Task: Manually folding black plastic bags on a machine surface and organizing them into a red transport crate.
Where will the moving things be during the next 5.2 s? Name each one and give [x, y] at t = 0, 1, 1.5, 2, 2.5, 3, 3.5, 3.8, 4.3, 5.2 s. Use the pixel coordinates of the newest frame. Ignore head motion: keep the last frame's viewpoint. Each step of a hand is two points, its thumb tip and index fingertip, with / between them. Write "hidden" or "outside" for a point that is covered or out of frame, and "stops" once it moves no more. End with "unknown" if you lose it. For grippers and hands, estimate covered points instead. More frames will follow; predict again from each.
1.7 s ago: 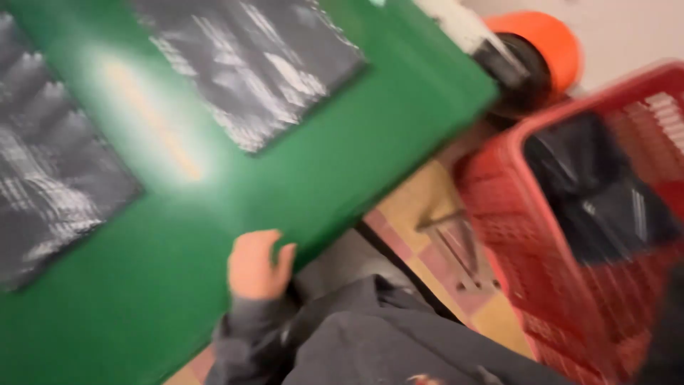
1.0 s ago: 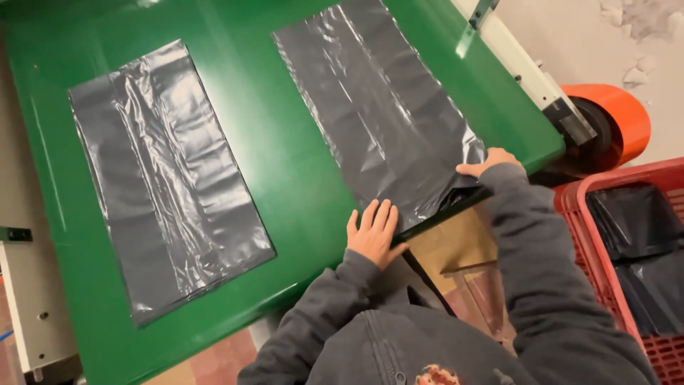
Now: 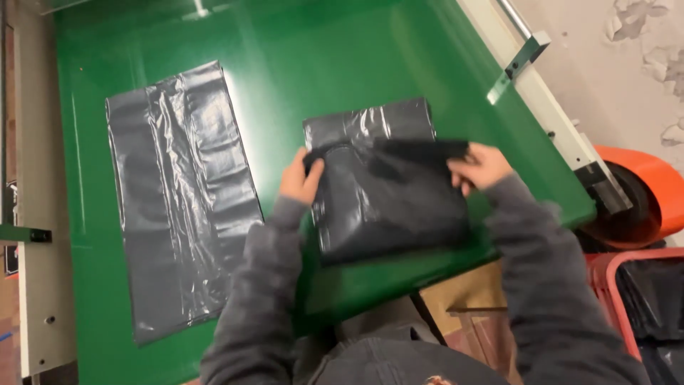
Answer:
black plastic bag: [387, 184] [377, 184] [384, 195] [412, 207] [421, 209] [399, 224] stops
black plastic bag: [182, 201] [182, 201] [182, 201] [182, 201] [182, 201] [182, 201] [175, 205] [244, 244] [277, 214] [260, 209]
left hand: [321, 162]/[314, 156] [284, 156]/[332, 154] [338, 232]/[320, 201] [389, 248]/[388, 245] [395, 194]/[375, 195] [256, 318]/[216, 287] [222, 311]/[214, 302] outside [178, 199]/[169, 195] [199, 217]/[226, 202]
right hand: [452, 164]/[449, 155] [426, 163]/[420, 157] [438, 209]/[429, 203] [401, 264]/[382, 250] [447, 220]/[434, 212] [309, 285]/[297, 260] [236, 304]/[215, 289] [322, 342]/[312, 336] [285, 159]/[288, 146] [264, 158]/[264, 150]

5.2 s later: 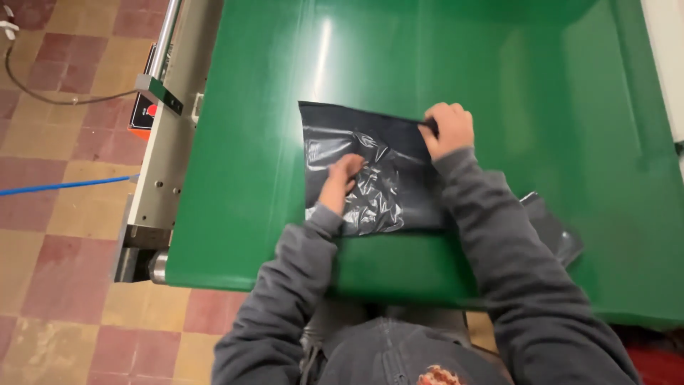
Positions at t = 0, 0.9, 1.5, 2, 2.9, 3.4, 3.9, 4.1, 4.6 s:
black plastic bag: [552, 230] [552, 230] [552, 230] [539, 269] outside outside hidden hidden hidden
black plastic bag: [374, 173] [392, 205] [414, 221] [536, 236] outside outside outside stops
black plastic bag: hidden hidden hidden hidden hidden hidden [642, 151] [642, 151] [573, 187]
left hand: [336, 160]/[355, 155] [358, 261]/[362, 253] [407, 223]/[392, 214] [544, 222]/[516, 206] [569, 319]/[586, 302] [497, 292]/[503, 281] [484, 302]/[485, 283] [501, 309]/[505, 276] [497, 310]/[511, 264]
right hand: [421, 128]/[427, 121] [371, 268]/[367, 249] [434, 257]/[436, 239] [578, 252]/[630, 246] outside outside outside [677, 293]/outside [605, 263]/[625, 265]

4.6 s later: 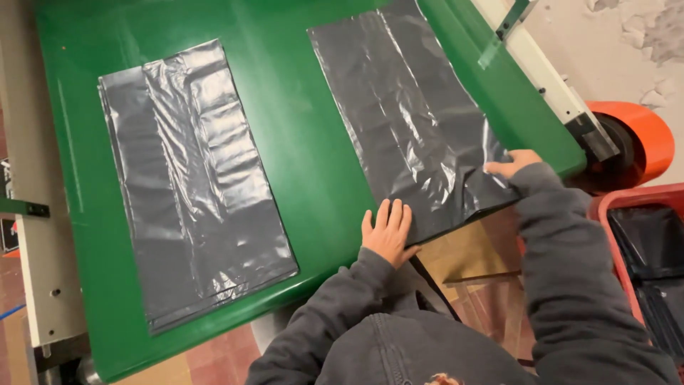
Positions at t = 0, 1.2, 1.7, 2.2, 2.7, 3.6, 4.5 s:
black plastic bag: [411, 120] [385, 159] [384, 152] [389, 174] [398, 174] [423, 175] [426, 176]
black plastic bag: [195, 184] [195, 184] [195, 184] [195, 184] [195, 184] [195, 184] [161, 227]
left hand: [416, 250]/[405, 206] [323, 142]/[311, 142] [367, 144]/[363, 140] [303, 164]/[327, 159] [359, 236]/[355, 231] [374, 180]/[350, 179] [240, 318]/[226, 305]
right hand: [487, 167]/[504, 159] [432, 114]/[442, 113] [408, 96]/[413, 82] [456, 176]/[447, 170] [409, 223]/[392, 198] [448, 192]/[460, 172] [267, 284]/[249, 278]

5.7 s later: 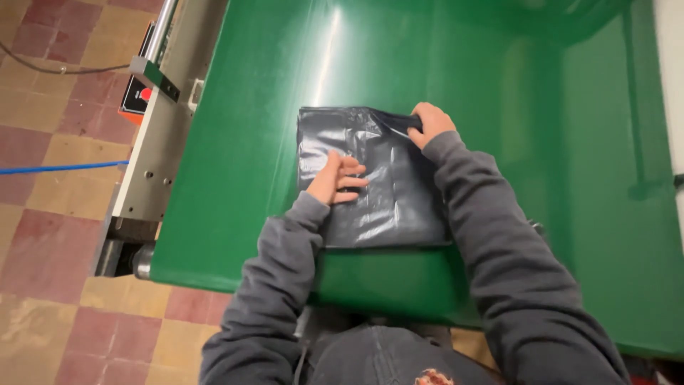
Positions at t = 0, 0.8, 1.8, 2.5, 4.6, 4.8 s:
black plastic bag: [526, 262] [526, 262] [526, 262] [500, 274] hidden hidden
black plastic bag: [372, 178] [384, 213] [480, 239] [536, 275] hidden hidden
left hand: [336, 153]/[346, 157] [332, 252]/[331, 243] [469, 236]/[460, 225] [565, 263]/[562, 246] [506, 344]/[518, 310] [512, 330]/[536, 293]
right hand: [410, 133]/[415, 120] [378, 272]/[367, 243] [507, 254]/[555, 237] [590, 274]/[619, 247] outside [680, 346]/outside

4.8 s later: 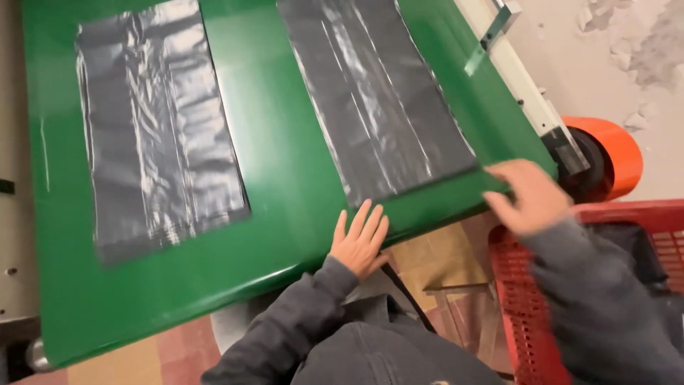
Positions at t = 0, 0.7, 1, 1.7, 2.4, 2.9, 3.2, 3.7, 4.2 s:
black plastic bag: [374, 94] [370, 124] [334, 148] [341, 150] [337, 164] [345, 168] [358, 169] [360, 170] [331, 193]
left hand: [386, 259]/[383, 217] [375, 237]/[369, 218] [311, 272]/[315, 259] [276, 134]/[267, 134] [232, 172]/[288, 162] [311, 231]/[308, 224] [328, 168]/[341, 186] [348, 163]/[335, 164] [258, 251]/[213, 227]
right hand: [487, 198]/[496, 167] [469, 146]/[481, 131] [481, 196]/[477, 190] [375, 103]/[384, 73] [411, 164]/[404, 159] [348, 230]/[333, 204] [380, 216]/[371, 208] [381, 170]/[390, 159] [315, 209]/[311, 175]

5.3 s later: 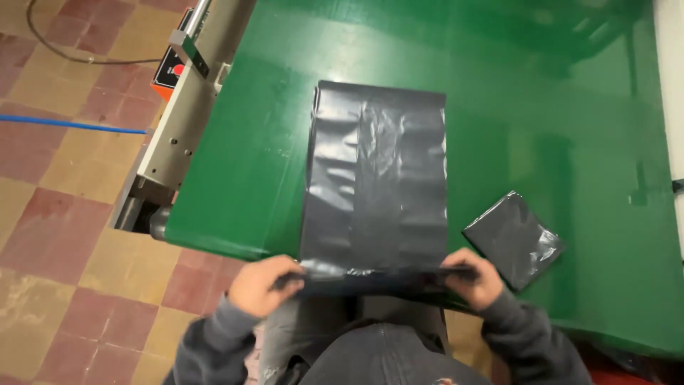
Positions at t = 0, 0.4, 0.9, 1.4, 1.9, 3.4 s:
black plastic bag: [376, 190] [384, 161] [379, 157] [374, 179] [393, 190] [481, 196]
left hand: [295, 280]/[299, 262] [334, 104]/[324, 97] [360, 117]/[367, 127] [296, 143]/[317, 141] [367, 224]/[364, 222] [495, 185]/[489, 171]
right hand: [448, 274]/[447, 261] [439, 110]/[451, 93] [417, 111]/[425, 97] [433, 199]/[428, 193] [371, 245]/[367, 226] [522, 213]/[558, 182]

